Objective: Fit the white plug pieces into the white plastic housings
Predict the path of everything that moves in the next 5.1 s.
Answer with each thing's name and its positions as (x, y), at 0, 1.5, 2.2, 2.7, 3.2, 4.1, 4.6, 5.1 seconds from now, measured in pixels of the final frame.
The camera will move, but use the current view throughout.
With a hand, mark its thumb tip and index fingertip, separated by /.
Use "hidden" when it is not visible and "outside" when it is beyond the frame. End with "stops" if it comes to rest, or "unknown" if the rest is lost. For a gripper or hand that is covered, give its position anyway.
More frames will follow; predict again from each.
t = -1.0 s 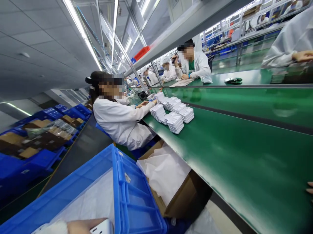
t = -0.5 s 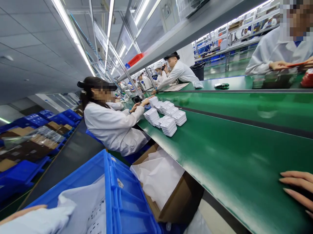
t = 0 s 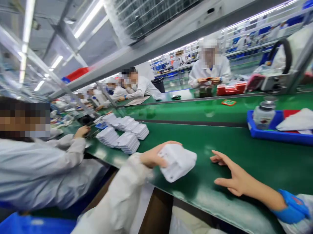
stack of white plastic housings: (177, 162) (235, 140) (235, 141) (232, 145) (231, 146) (231, 135) (231, 137) (229, 140)
left hand: (176, 152)/(181, 146) (229, 154)/(227, 131) (228, 154)/(227, 131) (229, 166)/(221, 130) (229, 165)/(221, 132) (222, 150)/(226, 135) (225, 154)/(218, 128) (227, 152)/(220, 128)
right hand: (215, 176)/(213, 152) (232, 163)/(242, 130) (239, 150)/(241, 132) (240, 144)/(237, 135) (235, 165)/(237, 134) (244, 152)/(235, 134) (245, 146)/(239, 142) (250, 145)/(244, 145)

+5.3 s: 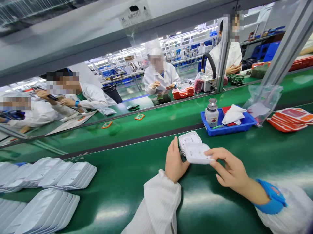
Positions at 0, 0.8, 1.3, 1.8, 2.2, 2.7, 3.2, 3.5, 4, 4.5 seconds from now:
white plastic housing: (200, 153) (197, 166) (197, 167) (179, 157) (167, 150) (167, 148) (142, 150) (133, 155) stops
white plastic housing: (190, 139) (190, 140) (190, 140) (190, 140) (190, 140) (190, 140) (190, 140) (195, 141) (190, 165) (191, 163)
left hand: (191, 157)/(177, 137) (201, 172)/(197, 166) (202, 174)/(197, 170) (173, 151)/(175, 154) (160, 150)/(163, 148) (159, 147)/(165, 144) (145, 154)/(143, 151) (138, 161)/(138, 156) (166, 153)/(166, 148) (188, 169)/(187, 163)
right hand: (214, 160)/(211, 162) (202, 162)/(205, 166) (200, 162)/(201, 164) (198, 178)/(194, 172) (199, 181)/(197, 177) (198, 177)/(197, 176) (204, 151)/(197, 144) (207, 149)/(204, 150) (202, 167)/(204, 172) (199, 158)/(201, 165)

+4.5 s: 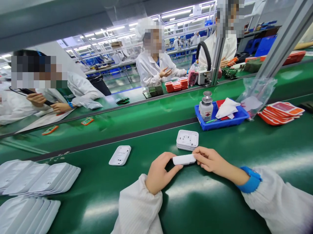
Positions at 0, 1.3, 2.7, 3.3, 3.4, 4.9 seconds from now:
white plastic housing: (184, 159) (181, 158) (180, 155) (118, 152) (118, 153) (117, 159)
white plastic housing: (187, 138) (187, 138) (187, 138) (187, 138) (187, 138) (180, 165)
left hand: (181, 166)/(180, 160) (179, 164)/(180, 155) (176, 154)/(181, 156) (122, 157)/(117, 154) (123, 157)/(117, 155) (181, 169)/(178, 161)
right hand: (192, 154)/(195, 160) (192, 165)/(191, 164) (192, 158)/(188, 146) (197, 151)/(195, 145) (197, 151)/(195, 144) (188, 169)/(189, 169)

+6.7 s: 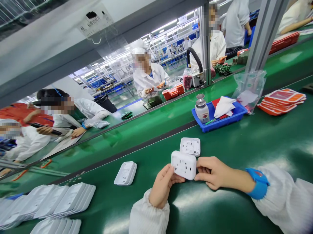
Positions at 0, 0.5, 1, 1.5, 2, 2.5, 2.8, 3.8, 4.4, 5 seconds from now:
white plastic housing: (184, 165) (180, 167) (183, 164) (186, 173) (169, 159) (117, 171) (122, 171) (117, 173) stops
white plastic housing: (190, 146) (190, 146) (190, 146) (190, 146) (190, 146) (190, 146) (190, 146) (186, 165) (185, 178) (184, 175)
left hand: (174, 164)/(180, 169) (168, 163)/(171, 178) (174, 166)/(179, 171) (176, 173)/(178, 176) (173, 168)/(173, 164) (120, 174)/(120, 174) (126, 176)/(125, 174) (165, 175)/(159, 163) (183, 184)/(180, 172) (181, 183)/(180, 170)
right hand: (193, 176)/(194, 175) (193, 179)/(191, 176) (192, 179)/(198, 173) (193, 181)/(188, 166) (191, 175)/(188, 166) (192, 177)/(195, 176) (194, 174)/(196, 176) (195, 170)/(200, 169) (193, 179)/(196, 178) (195, 176)/(193, 175)

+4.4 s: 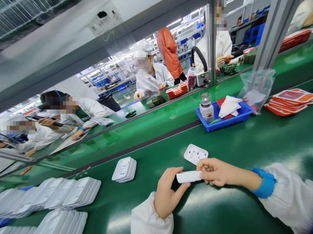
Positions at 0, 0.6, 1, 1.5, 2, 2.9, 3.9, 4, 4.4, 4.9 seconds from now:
white plastic housing: (189, 176) (188, 174) (189, 175) (192, 170) (193, 174) (192, 174) (192, 172) (192, 173) (190, 172) (190, 171)
left hand: (187, 182)/(184, 170) (185, 181)/(185, 168) (187, 182)/(186, 171) (186, 179)/(186, 171) (188, 182)/(189, 177) (184, 180)/(184, 171) (182, 177)/(183, 169) (182, 178)/(183, 169) (181, 176)/(183, 173) (181, 177)/(181, 169)
right hand: (198, 177)/(200, 176) (200, 175)/(197, 173) (199, 176)/(201, 177) (200, 167)/(198, 164) (199, 182)/(195, 170) (203, 180)/(195, 173) (202, 173)/(198, 170) (201, 174)/(198, 171) (203, 176)/(196, 168) (201, 176)/(194, 167)

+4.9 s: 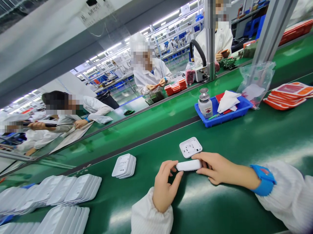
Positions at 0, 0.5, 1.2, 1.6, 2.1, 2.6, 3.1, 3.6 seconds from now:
white plastic housing: (189, 166) (192, 165) (191, 170) (190, 166) (192, 168) (184, 164) (104, 166) (121, 165)
left hand: (179, 172)/(179, 164) (181, 172)/(181, 167) (186, 176)/(186, 168) (186, 176)/(184, 166) (186, 177)/(186, 168) (176, 168)/(176, 162) (114, 173)/(107, 174) (128, 169)/(112, 167)
right hand: (199, 170)/(192, 162) (199, 168)/(198, 164) (199, 174)/(196, 169) (197, 170)/(190, 161) (201, 169)/(193, 147) (201, 175)/(190, 157) (202, 177)/(193, 166) (202, 177)/(194, 169)

